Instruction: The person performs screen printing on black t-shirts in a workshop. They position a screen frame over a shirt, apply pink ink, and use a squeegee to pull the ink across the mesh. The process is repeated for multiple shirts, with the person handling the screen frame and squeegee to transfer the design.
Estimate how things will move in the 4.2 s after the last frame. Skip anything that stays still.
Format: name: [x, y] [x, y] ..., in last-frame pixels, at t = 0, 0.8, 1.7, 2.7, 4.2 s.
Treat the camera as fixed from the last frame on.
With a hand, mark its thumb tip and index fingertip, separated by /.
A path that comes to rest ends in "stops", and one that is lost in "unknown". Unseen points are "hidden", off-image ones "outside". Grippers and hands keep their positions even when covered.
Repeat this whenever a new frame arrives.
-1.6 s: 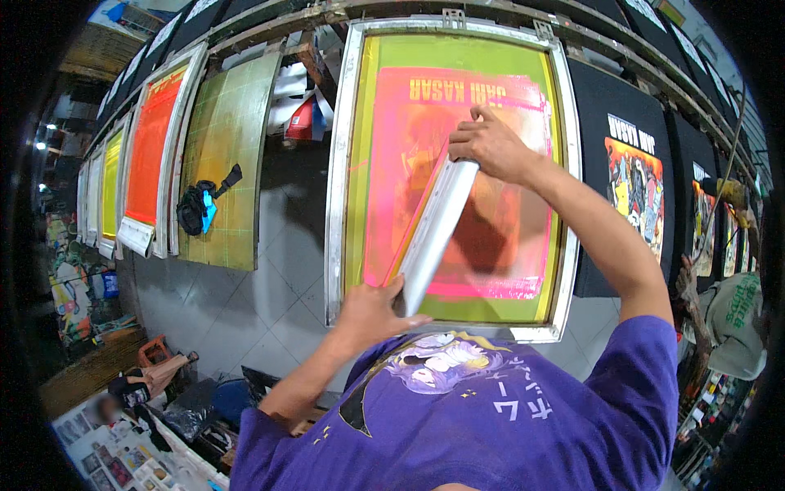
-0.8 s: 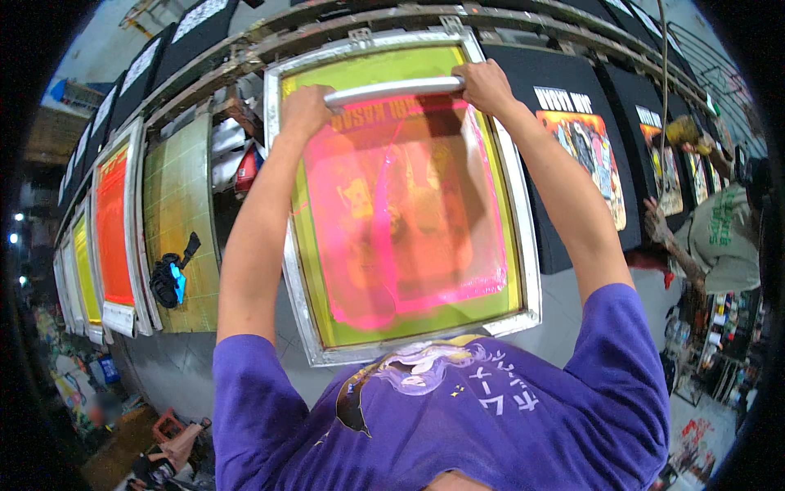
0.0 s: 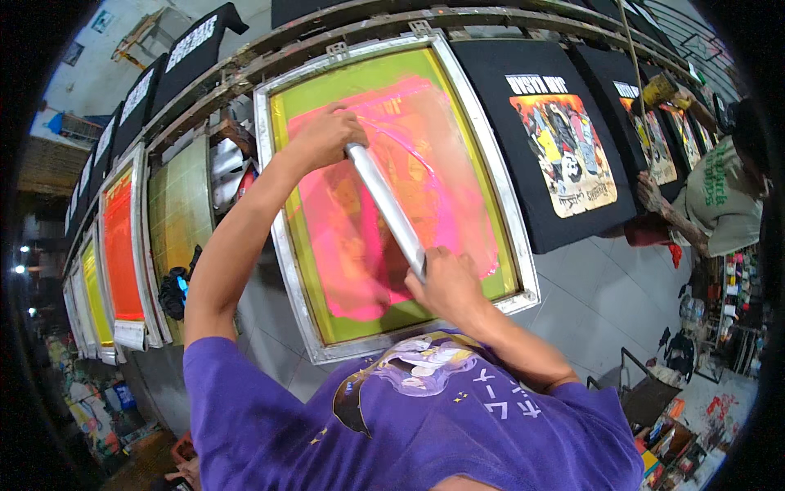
aluminium squeegee: [386, 209] [370, 122] [416, 296] [396, 230] [419, 315]
left hand: [348, 148]/[363, 146] [322, 144]/[307, 132] [345, 319]/[354, 303] [328, 251]/[334, 235] [297, 329]/[298, 328]
right hand: [415, 273]/[433, 264] [441, 106]/[433, 104] [491, 281]/[479, 272] [467, 211]/[454, 199] [517, 280]/[532, 256]

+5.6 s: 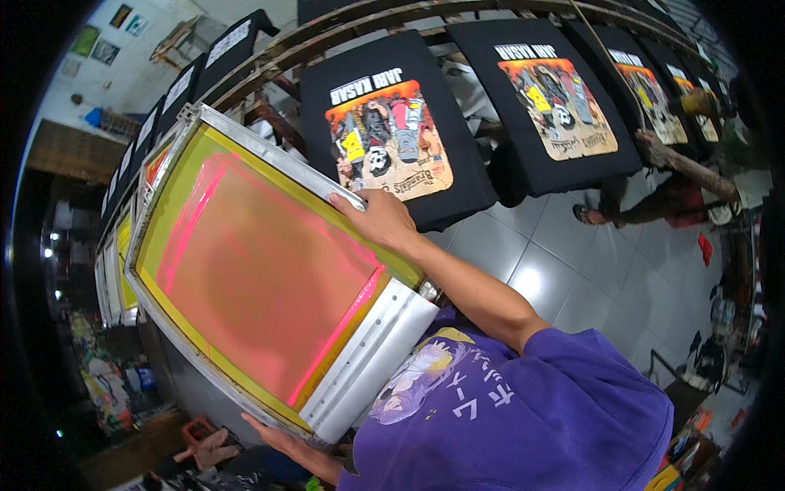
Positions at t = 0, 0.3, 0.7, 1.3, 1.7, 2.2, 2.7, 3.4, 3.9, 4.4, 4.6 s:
aluminium squeegee: [365, 360] [377, 389] [405, 430] [412, 445] [411, 443] [407, 440] [412, 414] [423, 283] [403, 228] stops
screen frame with pink ink: [264, 270] [276, 307] [303, 345] [326, 331] [316, 337] [312, 342] [337, 287] [378, 152] [383, 131] stops
left hand: [241, 417]/[255, 403] [270, 445]/[284, 430] [295, 473]/[306, 457] [298, 458]/[310, 447] [298, 465]/[306, 453] [293, 472]/[305, 455] [269, 428]/[286, 408] [259, 261]/[282, 263] [273, 201]/[295, 216] [285, 199]/[303, 215] [282, 185]/[296, 202]
right hand: [337, 202]/[358, 205] [329, 253]/[352, 236] [366, 305]/[392, 288] [420, 333]/[436, 319] [400, 338]/[417, 303] [388, 334]/[405, 303] [446, 283]/[457, 268] [496, 132]/[508, 141] [477, 106]/[492, 119] [480, 112]/[497, 120] [484, 104]/[493, 116]

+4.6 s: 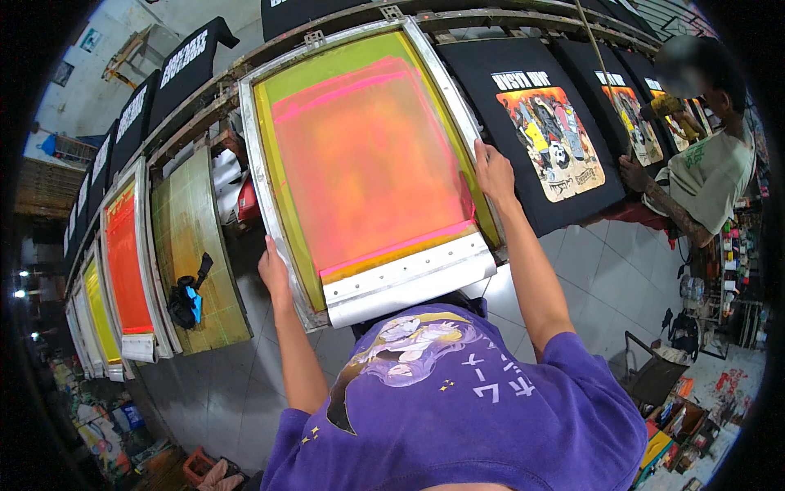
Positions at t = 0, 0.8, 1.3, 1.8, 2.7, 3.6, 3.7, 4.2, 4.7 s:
left hand: [267, 237]/[281, 250] [258, 225]/[267, 245] [252, 227]/[258, 239] [266, 222]/[273, 239] [268, 221]/[284, 234] [279, 218]/[293, 235] stops
right hand: [478, 144]/[483, 151] [476, 143]/[471, 158] [474, 141]/[468, 157] [477, 141]/[473, 152] [482, 139]/[484, 150] stops

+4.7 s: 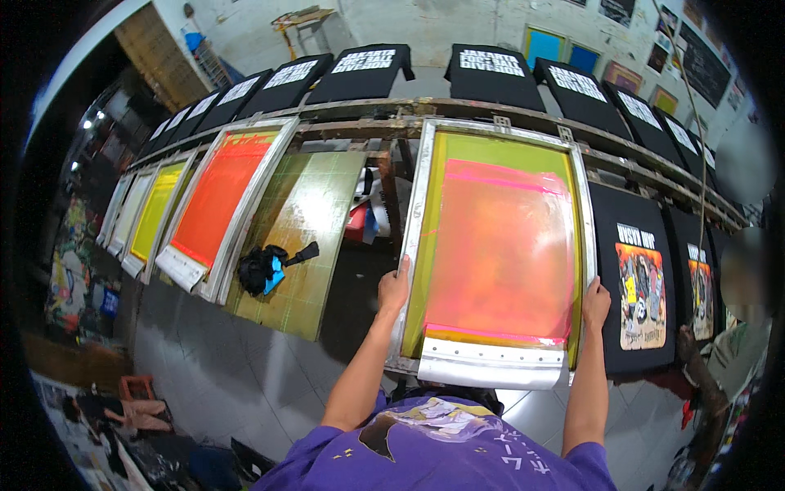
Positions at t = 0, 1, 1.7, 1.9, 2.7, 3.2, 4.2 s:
left hand: [405, 257]/[404, 282] [398, 254]/[397, 272] stops

